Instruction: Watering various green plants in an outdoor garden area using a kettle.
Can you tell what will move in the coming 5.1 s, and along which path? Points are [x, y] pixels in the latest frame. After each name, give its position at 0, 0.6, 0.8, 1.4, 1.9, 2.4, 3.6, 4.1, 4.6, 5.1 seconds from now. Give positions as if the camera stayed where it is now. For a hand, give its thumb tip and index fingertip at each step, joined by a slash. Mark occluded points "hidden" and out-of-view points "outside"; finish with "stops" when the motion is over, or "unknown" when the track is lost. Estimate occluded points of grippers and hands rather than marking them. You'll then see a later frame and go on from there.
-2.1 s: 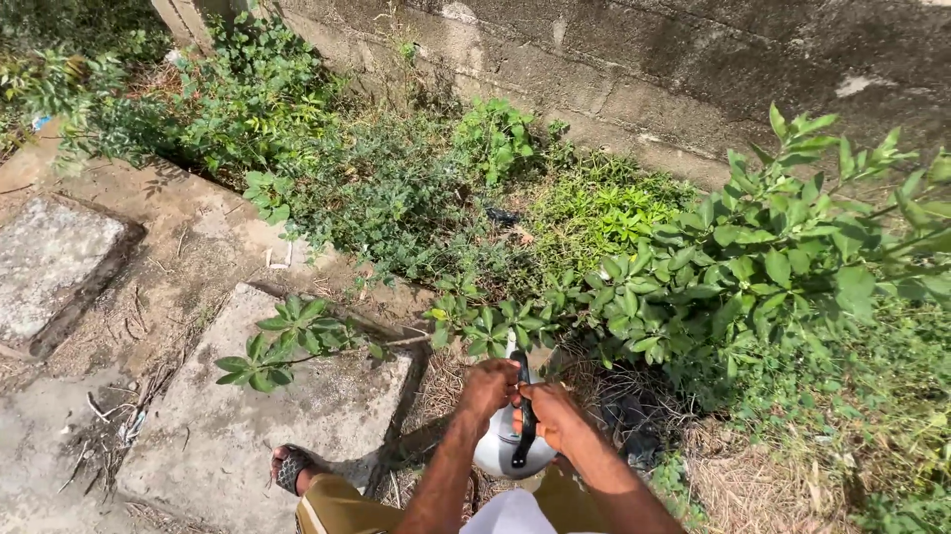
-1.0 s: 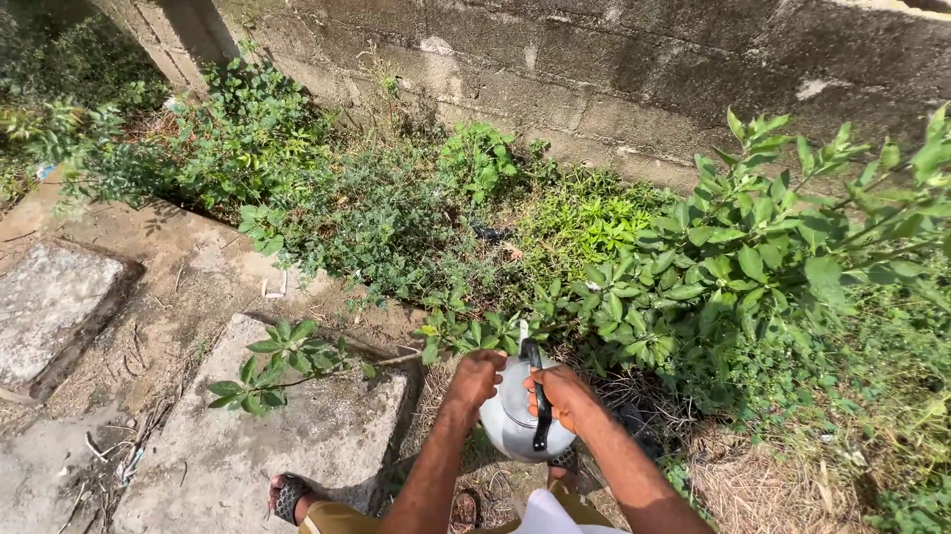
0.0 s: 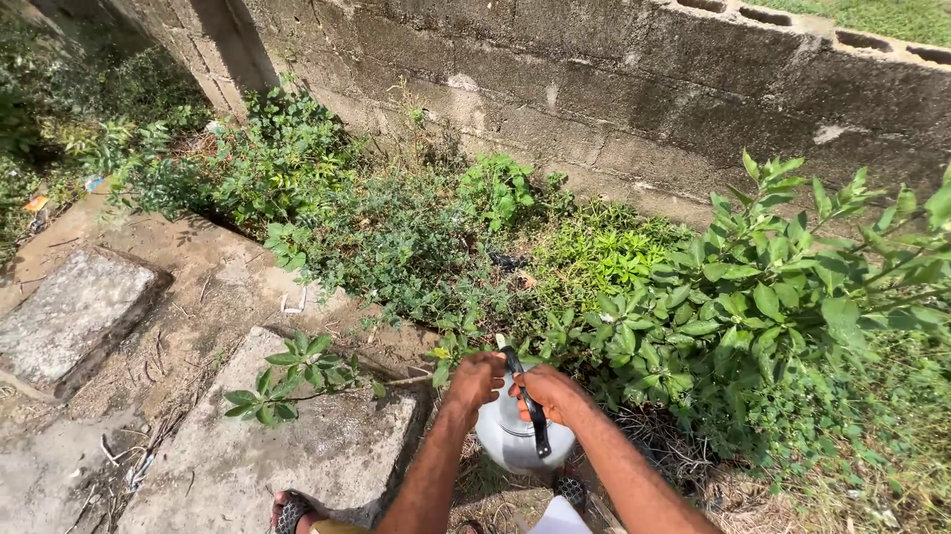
silver kettle with black handle: [525, 426] [514, 420] [515, 422] [514, 412] [512, 406] [517, 429] [552, 451] [523, 455] [523, 448] [519, 442]
left hand: [502, 357]/[503, 361] [480, 356]/[484, 355] [477, 359]/[484, 357] [467, 357]/[473, 360] [474, 360]/[479, 359] [488, 363]/[498, 374] [486, 386]/[489, 388] [494, 388]/[498, 391] [511, 382]/[519, 395] [498, 373]/[504, 390]
right hand: [515, 374]/[512, 387] [509, 365]/[508, 382] [508, 360]/[505, 375] [513, 361]/[509, 379] [506, 356]/[504, 372] [502, 378]/[498, 388] [555, 413]/[548, 423] [523, 414]/[519, 430] [517, 401]/[509, 408] [509, 396]/[502, 406]

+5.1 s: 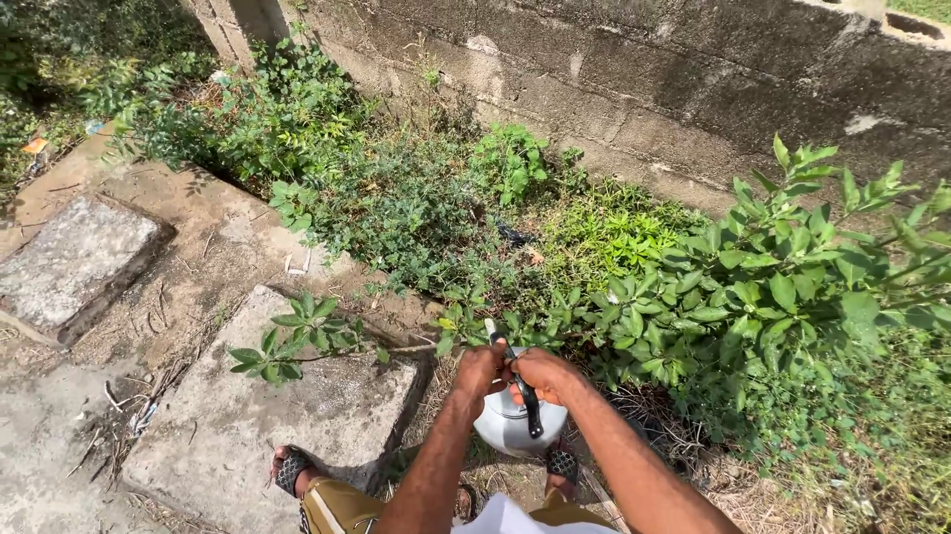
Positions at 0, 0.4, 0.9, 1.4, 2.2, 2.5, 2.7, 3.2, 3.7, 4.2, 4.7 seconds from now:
silver kettle with black handle: [520, 409] [512, 395] [519, 405] [505, 387] [506, 392] [507, 381] [510, 371] [514, 402] [516, 424] [541, 399] [528, 412]
left hand: [501, 342]/[506, 359] [491, 338]/[499, 352] [491, 343]/[499, 357] [493, 320]/[493, 339] [494, 318]/[494, 337] [483, 322]/[486, 329] [476, 325]/[479, 329] [480, 342]/[482, 343] [496, 356]/[499, 358] [505, 355]/[508, 357] [511, 351]/[516, 354]
right hand: [511, 365]/[504, 374] [503, 361]/[495, 367] [503, 365]/[500, 373] [498, 339]/[493, 352] [503, 339]/[497, 349] [499, 331]/[495, 343] [504, 331]/[500, 343] [517, 370]/[512, 379] [523, 383]/[516, 392] [544, 371]/[536, 382] [528, 377]/[522, 389]

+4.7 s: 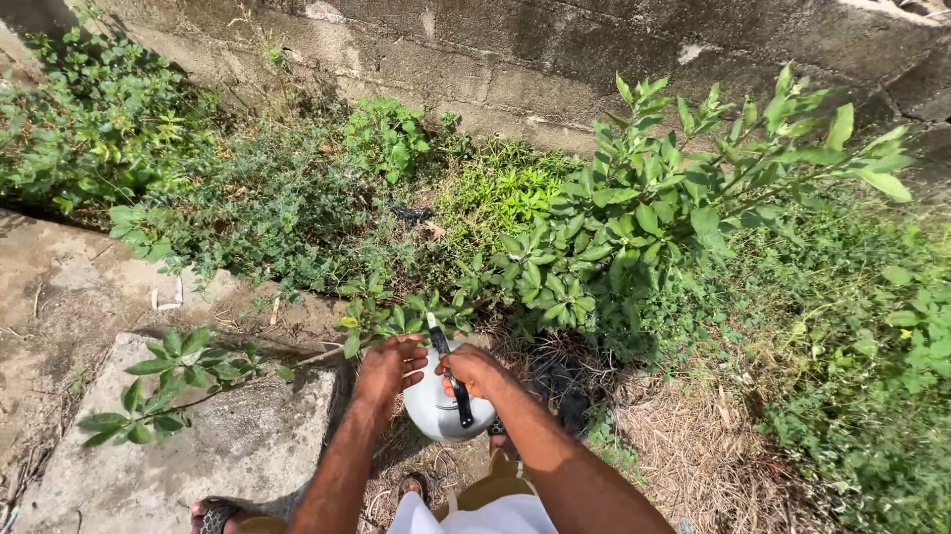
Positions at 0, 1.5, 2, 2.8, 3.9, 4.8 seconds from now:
silver kettle with black handle: [449, 395] [424, 377] [426, 378] [427, 377] [460, 384] [490, 384]
left hand: [415, 341]/[422, 342] [384, 313]/[407, 332] [369, 323]/[396, 344] [363, 320]/[389, 330] [393, 334]/[413, 344] [378, 340]/[399, 349]
right hand: [443, 360]/[439, 373] [403, 328]/[400, 341] [411, 334]/[413, 350] [412, 332]/[417, 350] [448, 340]/[450, 355] [480, 342]/[479, 358]

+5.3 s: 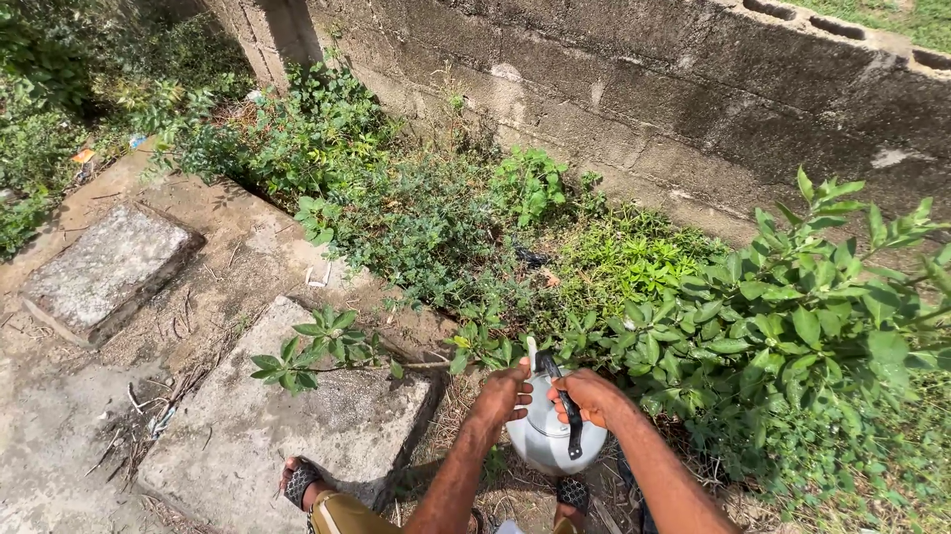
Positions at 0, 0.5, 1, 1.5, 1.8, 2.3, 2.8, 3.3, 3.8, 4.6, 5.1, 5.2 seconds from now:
silver kettle with black handle: [556, 424] [551, 423] [617, 495] outside outside outside outside outside outside outside outside outside
left hand: [524, 365]/[531, 377] [498, 390]/[510, 400] [515, 428]/[525, 428] [522, 516]/[529, 511] [538, 514]/[536, 528] outside/[544, 532] outside outside outside stops
right hand: [556, 382]/[552, 396] [564, 410]/[557, 421] [655, 495]/[635, 503] outside outside outside outside outside outside outside outside outside

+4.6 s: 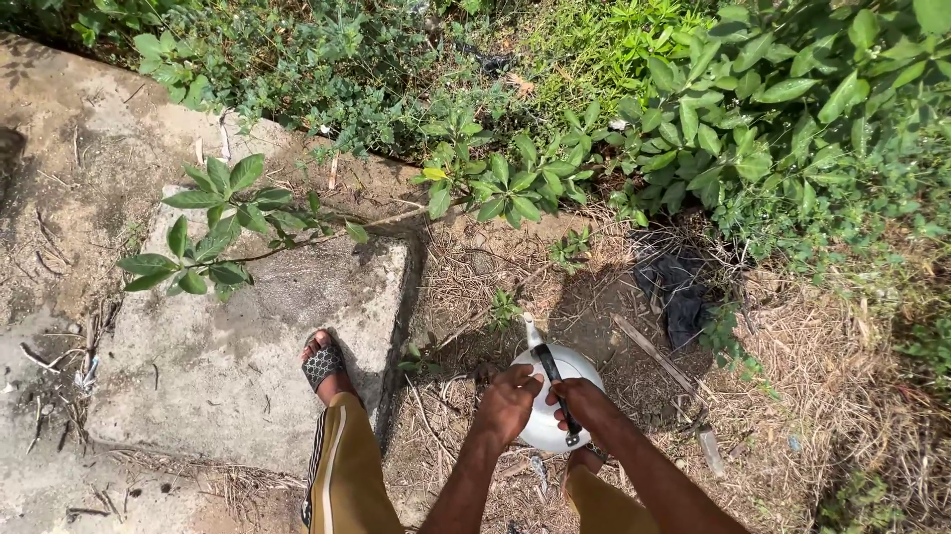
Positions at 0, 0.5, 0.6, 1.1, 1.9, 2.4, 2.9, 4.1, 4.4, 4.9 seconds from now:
silver kettle with black handle: [554, 396] [564, 402] [564, 403] [565, 390] [535, 380] [535, 412] [534, 402] [528, 403] [537, 405] [545, 394]
left hand: [537, 377]/[532, 374] [538, 386]/[533, 381] [537, 383]/[531, 379] [534, 382]/[526, 379] [512, 359]/[511, 356] [497, 387]/[496, 388] [486, 391]/[486, 393] [481, 385]/[484, 387] stops
right hand: [557, 384]/[550, 404] [563, 398]/[561, 421] [565, 397]/[562, 420] [567, 383]/[562, 404] [534, 377]/[537, 396] [533, 409]/[539, 426] [526, 404]/[537, 420] [529, 394]/[528, 414] [547, 385]/[543, 405] [555, 377]/[548, 394]

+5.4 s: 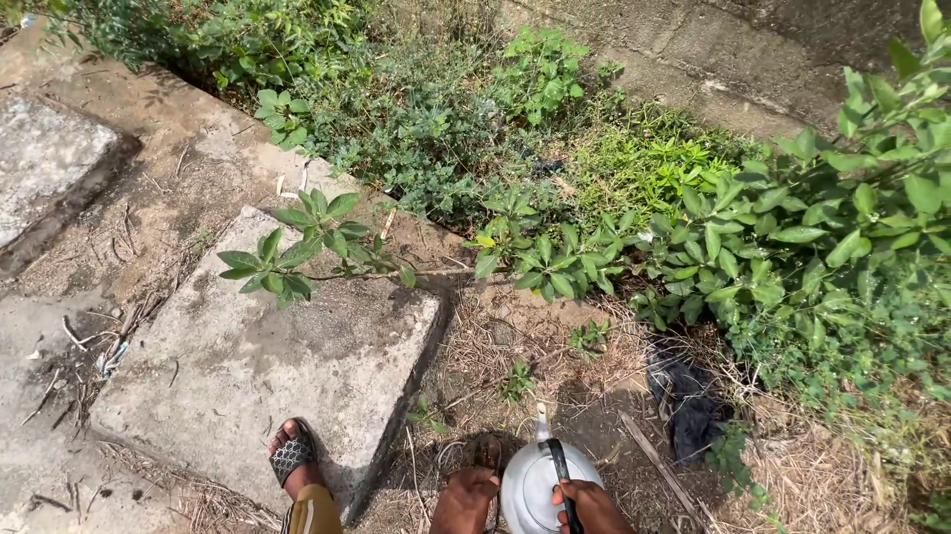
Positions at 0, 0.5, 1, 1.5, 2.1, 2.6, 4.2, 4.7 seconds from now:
silver kettle with black handle: [551, 488] [548, 488] [581, 452] [617, 444] [609, 453] [594, 477] hidden hidden
left hand: [491, 495]/[491, 486] [540, 488]/[534, 476] [607, 438]/[588, 429] [625, 417]/[608, 408] [585, 411]/[561, 400] [547, 473]/[540, 461] [324, 385]/[337, 369] [295, 351]/[308, 339]
right hand: [565, 481]/[558, 502] [565, 479]/[556, 497] [605, 436]/[590, 439] [636, 421]/[621, 426] [633, 416]/[620, 427] [619, 462]/[602, 469] unknown

